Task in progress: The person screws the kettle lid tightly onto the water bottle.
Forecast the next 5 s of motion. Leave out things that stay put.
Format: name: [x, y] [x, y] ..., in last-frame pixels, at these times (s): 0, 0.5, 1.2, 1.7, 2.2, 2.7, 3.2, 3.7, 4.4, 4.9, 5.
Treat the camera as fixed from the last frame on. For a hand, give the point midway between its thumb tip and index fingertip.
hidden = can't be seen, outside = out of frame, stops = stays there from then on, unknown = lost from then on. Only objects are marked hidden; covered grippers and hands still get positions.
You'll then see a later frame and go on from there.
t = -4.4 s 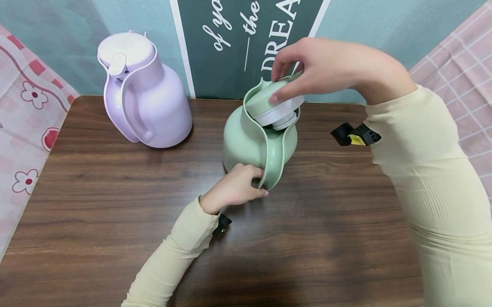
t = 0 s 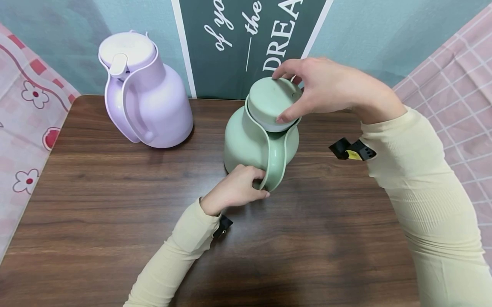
right hand: [280, 99] [281, 98] [294, 100] [310, 107] [312, 118] [303, 121] [295, 105] [289, 103] [287, 111] [291, 102] [292, 102]

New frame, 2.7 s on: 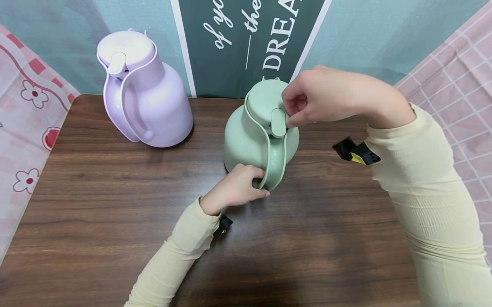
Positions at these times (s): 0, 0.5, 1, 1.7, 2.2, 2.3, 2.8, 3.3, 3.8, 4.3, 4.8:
right hand: [302, 120] [295, 103] [288, 102] [287, 110] [290, 101] [292, 100] [291, 105] [293, 96] [289, 101] [288, 105] [289, 101]

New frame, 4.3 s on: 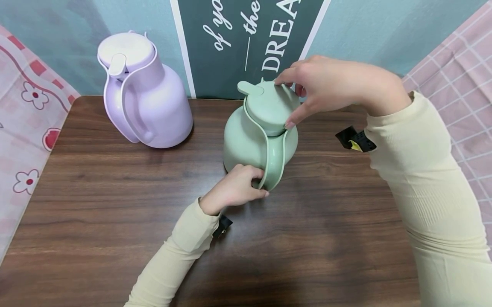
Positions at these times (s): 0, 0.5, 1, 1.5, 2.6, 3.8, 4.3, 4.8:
right hand: [286, 105] [287, 102] [285, 104] [289, 102] [289, 108] [293, 104] [296, 112] [297, 115]

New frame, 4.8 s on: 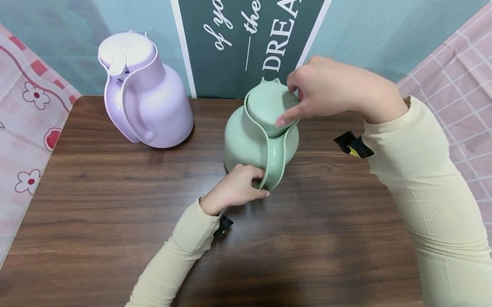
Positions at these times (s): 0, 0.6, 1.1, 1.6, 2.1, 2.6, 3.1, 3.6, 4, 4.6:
right hand: [297, 115] [297, 112] [298, 119] [298, 121] [298, 121] [294, 115] [298, 104] [293, 101] [293, 103] [290, 105]

